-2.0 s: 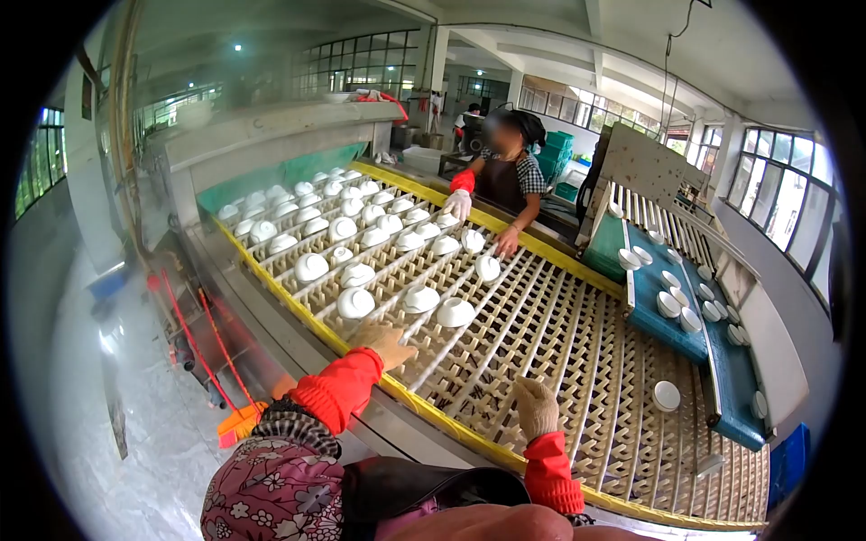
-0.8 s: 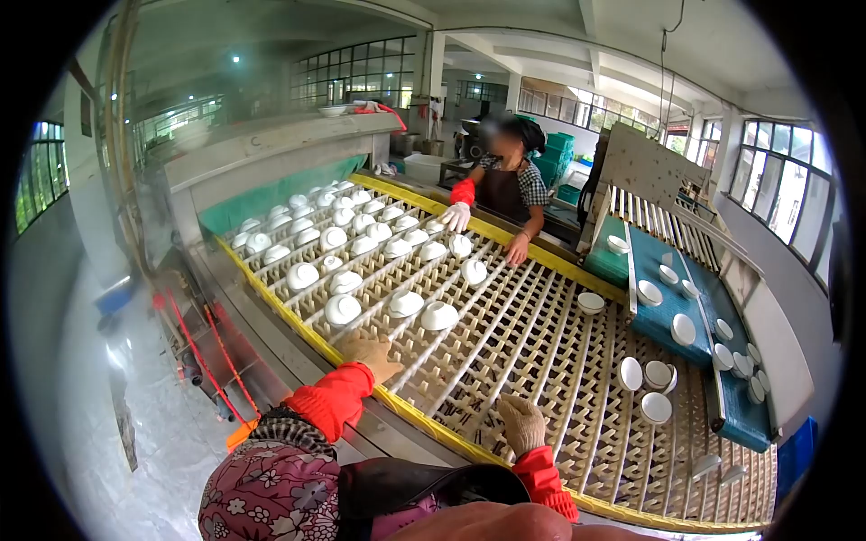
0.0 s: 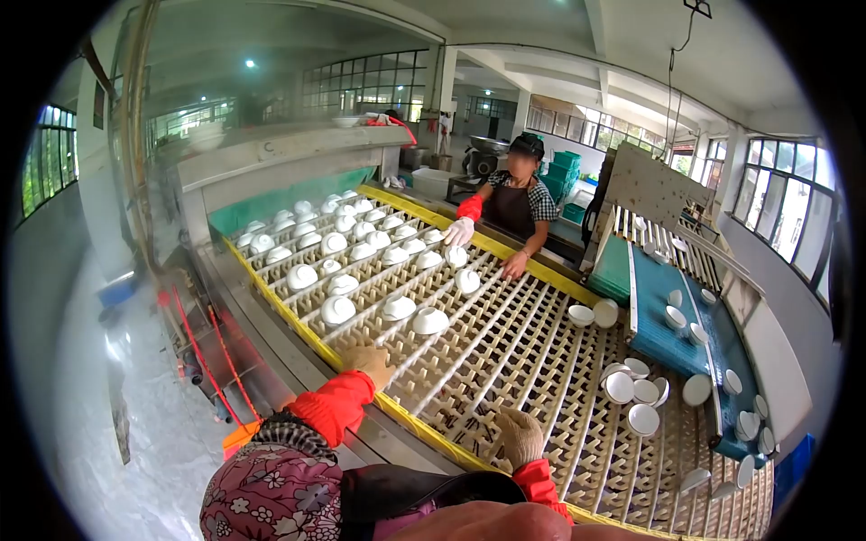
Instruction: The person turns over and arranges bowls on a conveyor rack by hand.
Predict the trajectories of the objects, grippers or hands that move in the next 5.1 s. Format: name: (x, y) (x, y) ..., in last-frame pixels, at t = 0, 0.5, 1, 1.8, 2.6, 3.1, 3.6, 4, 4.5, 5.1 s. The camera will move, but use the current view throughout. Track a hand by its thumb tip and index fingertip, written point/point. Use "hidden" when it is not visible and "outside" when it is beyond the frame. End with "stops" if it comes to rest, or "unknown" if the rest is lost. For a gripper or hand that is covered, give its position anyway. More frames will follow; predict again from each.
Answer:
left hand: (394, 367)/(381, 357) (402, 371)/(384, 363) (411, 374)/(394, 373) (426, 380)/(407, 374) (439, 388)/(421, 383) (449, 394)/(431, 390) (457, 400)/(438, 394) (466, 402)/(445, 398) (474, 407)/(453, 406) (497, 417)/(480, 414)
right hand: (501, 416)/(500, 411) (508, 421)/(508, 416) (519, 427)/(518, 420) (537, 432)/(534, 427) (547, 439)/(546, 433) (558, 443)/(556, 437) (565, 448)/(563, 441) (573, 450)/(569, 444) (581, 454)/(577, 448) (595, 457)/(595, 451)

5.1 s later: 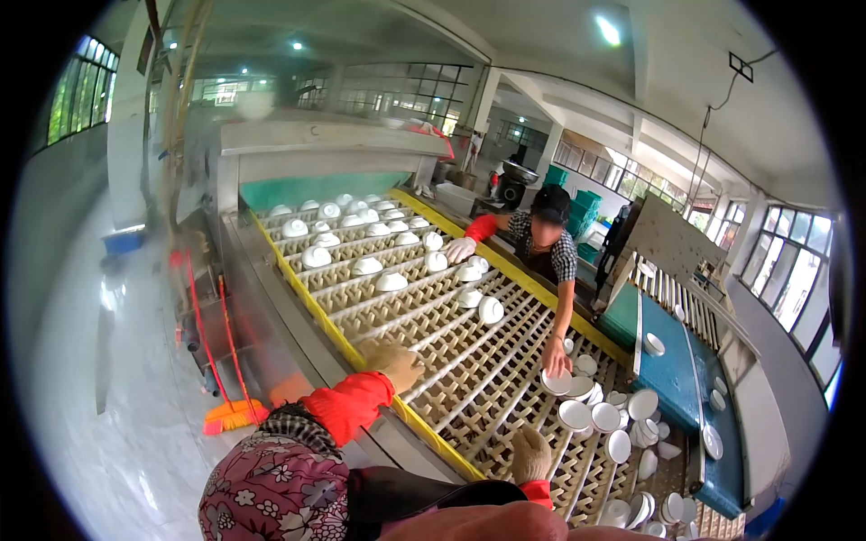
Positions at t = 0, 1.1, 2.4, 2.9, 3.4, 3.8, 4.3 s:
white bowl: hidden hidden (439, 393) (400, 344) (398, 346) (406, 355) (405, 354)
white bowl: hidden hidden (608, 439) (530, 385) (451, 375) stops
left hand: (422, 368)/(409, 363) (459, 407)/(449, 406) (437, 391)/(457, 364) (410, 344)/(395, 321) (410, 337)/(404, 317) (419, 351)/(405, 344) (547, 461)/(546, 447)
right hand: (515, 436)/(517, 432) (545, 411)/(570, 394) (594, 442)/(604, 435) (546, 376)/(538, 373) (588, 440)/(603, 429) (631, 498)/(645, 493) (641, 487)/(646, 471)

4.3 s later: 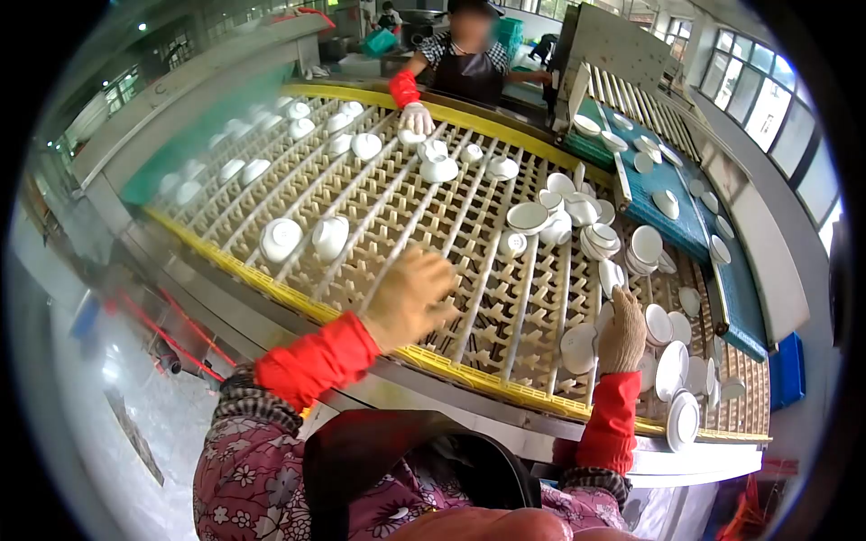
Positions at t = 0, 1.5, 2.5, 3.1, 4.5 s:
white bowl: hidden (542, 312) (538, 287) hidden hidden
white plate: (671, 369) hidden (388, 176) (379, 184) (379, 184)
white bowl: hidden (611, 331) (611, 331) (611, 331) (600, 313)
left hand: (455, 304)/(447, 284) (404, 246)/(383, 207) (401, 186)/(383, 163) (481, 194)/(462, 173) (493, 184)/(473, 174)
right hand: (616, 313)/(615, 289) (641, 303)/(645, 275) (532, 290)/(534, 276) (559, 317)/(559, 307) (598, 307)/(609, 297)

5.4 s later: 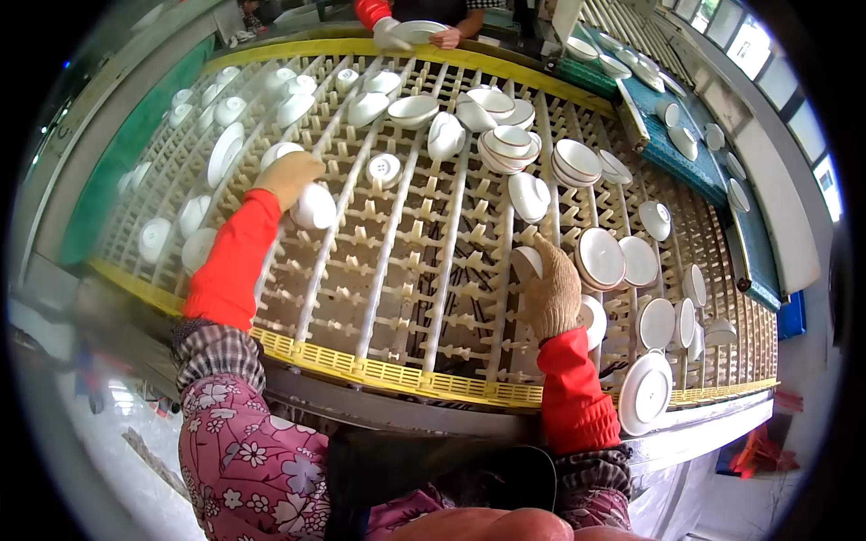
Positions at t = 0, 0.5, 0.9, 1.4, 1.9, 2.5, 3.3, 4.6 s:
white bowl: (313, 206) (262, 206) stops
white bowl: (413, 110) (419, 105) (369, 218) (288, 286) stops
white bowl: (528, 264) (527, 268) (556, 261) (580, 320) stops
white bowl: (599, 257) (599, 257) (599, 257) (599, 256) (598, 254) (602, 270) (615, 281) (600, 258)
white bowl: hidden hidden hidden hidden (527, 147) (517, 236) (361, 259) (336, 272)
left hand: (325, 175)/(328, 160) (420, 125)/(413, 120) (378, 184)/(383, 179) (369, 234)/(350, 214) (538, 156)/(518, 137) (372, 127)/(343, 108) (373, 244)/(379, 209) (486, 194)/(453, 151)
right hand: (524, 260)/(538, 236) (525, 277)/(538, 240) (570, 258)/(571, 224) (562, 260)/(559, 235) (584, 284)/(592, 282) (589, 288)/(602, 295) (607, 296)/(611, 282) (617, 287)/(622, 260)

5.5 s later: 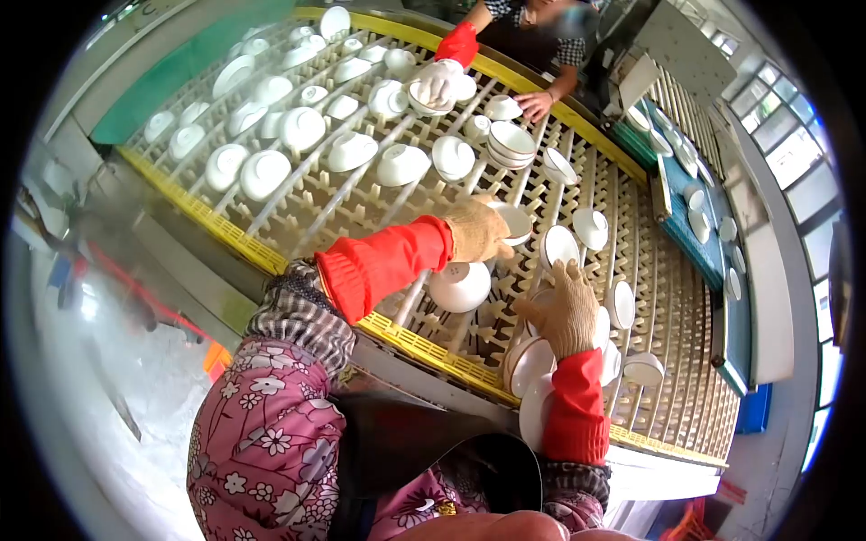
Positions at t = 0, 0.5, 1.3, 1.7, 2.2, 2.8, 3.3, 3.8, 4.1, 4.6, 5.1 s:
white plate: (536, 413) (536, 413) (536, 413) (536, 413) (536, 413) (536, 413) (536, 413) (536, 413) (588, 423) (591, 419) (589, 305)
white bowl: (507, 223) (301, 183) (320, 182) (321, 189) (321, 189) (321, 189) (321, 189) hidden hidden hidden hidden
white bowl: (560, 248) (560, 248) (560, 245) (560, 244) (456, 211) (459, 229) stops
white bowl: (528, 365) (528, 365) (528, 365) (528, 365) (515, 351) (529, 339) (394, 270) (396, 276) stops
white bowl: hidden hidden hidden hidden hidden (592, 326) (587, 327) (590, 327) (592, 328) (548, 281) hidden
left hand: (505, 257)/(489, 242) (307, 157)/(293, 167) (318, 181)/(300, 166) (443, 319)/(465, 273) (478, 354)/(491, 344) (495, 348)/(503, 340) (406, 227)/(386, 223) (572, 407)/(573, 403) (564, 427)/(576, 409) (568, 426)/(594, 399) (592, 300)/(587, 294)
right hand: (520, 303)/(558, 266) (526, 307)/(550, 284) (519, 243)/(538, 215) (544, 261)/(553, 259) (503, 238)/(502, 218) (569, 340)/(583, 324) (570, 343)/(577, 325) (577, 347)/(580, 326) (593, 335)/(590, 318) (593, 297)/(601, 277) (605, 322)/(607, 316)

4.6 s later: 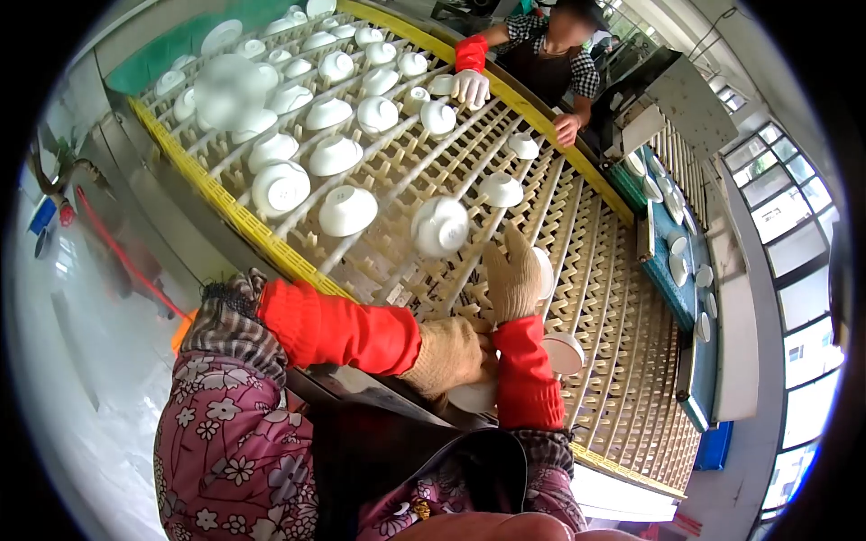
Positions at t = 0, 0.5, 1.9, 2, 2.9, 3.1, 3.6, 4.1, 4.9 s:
white plate: (474, 390) (465, 240) (410, 147) (417, 149) (422, 155) stops
white bowl: (440, 226) hidden (407, 207) stops
white bowl: (540, 273) (534, 275) (462, 236) (462, 236) (469, 237) (470, 241) (481, 245) (471, 241) (471, 241)
white bowl: hidden (503, 333) (510, 330) (509, 330) (503, 257) stops
white bowl: (560, 354) (560, 354) hidden hidden (509, 331) (514, 337) stops
left hand: (444, 392)/(481, 366) (473, 235)/(471, 231) (398, 180)/(378, 171) (415, 185)/(394, 177) (465, 260)/(476, 222) (466, 264)/(481, 225) (499, 301)/(501, 254) (599, 422)/(608, 385) (636, 377)/(635, 354)
right hand: (487, 244)/(502, 229) (510, 287)/(518, 285) (529, 293)/(540, 273) (540, 317)/(557, 294) (535, 329)/(530, 312) (573, 394)/(572, 377) (601, 428)/(596, 421) (610, 441)/(605, 434) (632, 423)/(633, 415)

